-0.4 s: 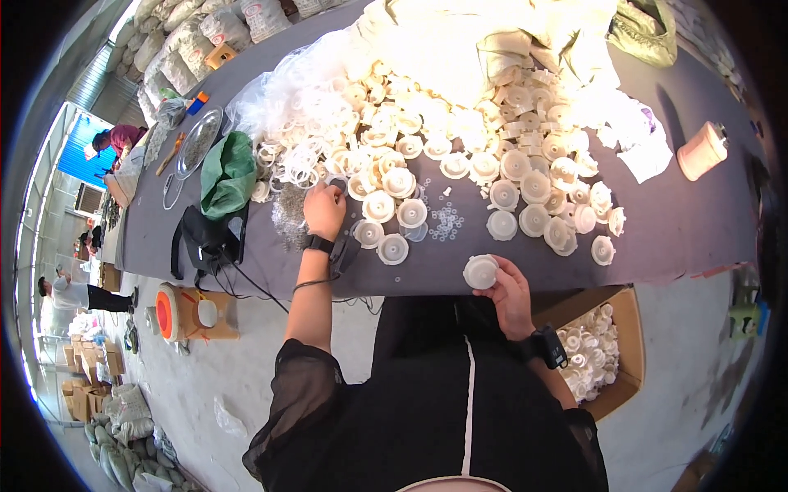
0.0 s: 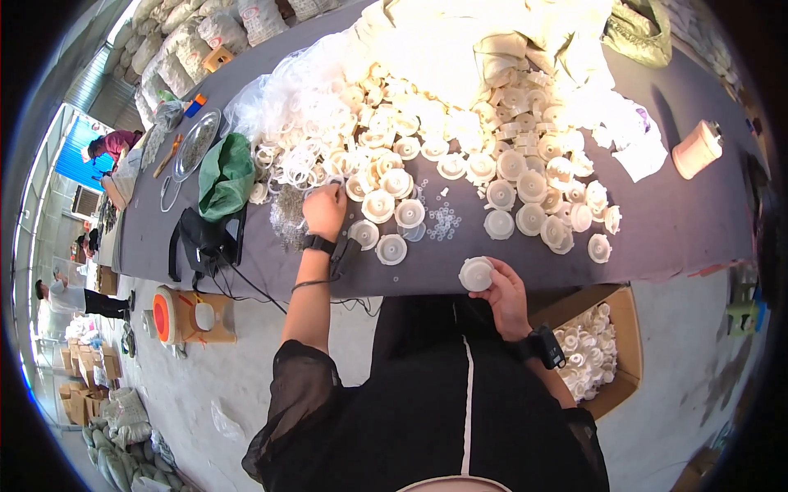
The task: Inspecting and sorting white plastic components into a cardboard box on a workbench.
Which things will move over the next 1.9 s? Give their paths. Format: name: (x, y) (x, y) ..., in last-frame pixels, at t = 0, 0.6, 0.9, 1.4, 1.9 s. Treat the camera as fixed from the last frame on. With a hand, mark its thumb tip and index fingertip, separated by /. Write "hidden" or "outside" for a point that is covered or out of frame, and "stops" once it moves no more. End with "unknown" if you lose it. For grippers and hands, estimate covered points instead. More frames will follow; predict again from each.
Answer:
white plastic round cap: (477, 274) (474, 263) (474, 268) (480, 286) (481, 294)
thin white ring: (330, 187) (475, 267) (474, 268) (480, 286) (481, 294)
left hand: (340, 192)/(337, 194) (459, 263)/(462, 262) (460, 257)/(460, 259) (466, 266)/(467, 262) (482, 268)/(487, 262)
right hand: (493, 270)/(481, 259) (492, 261)/(481, 255) (486, 268)/(477, 263) (491, 274)/(479, 275) (501, 268)/(482, 281)

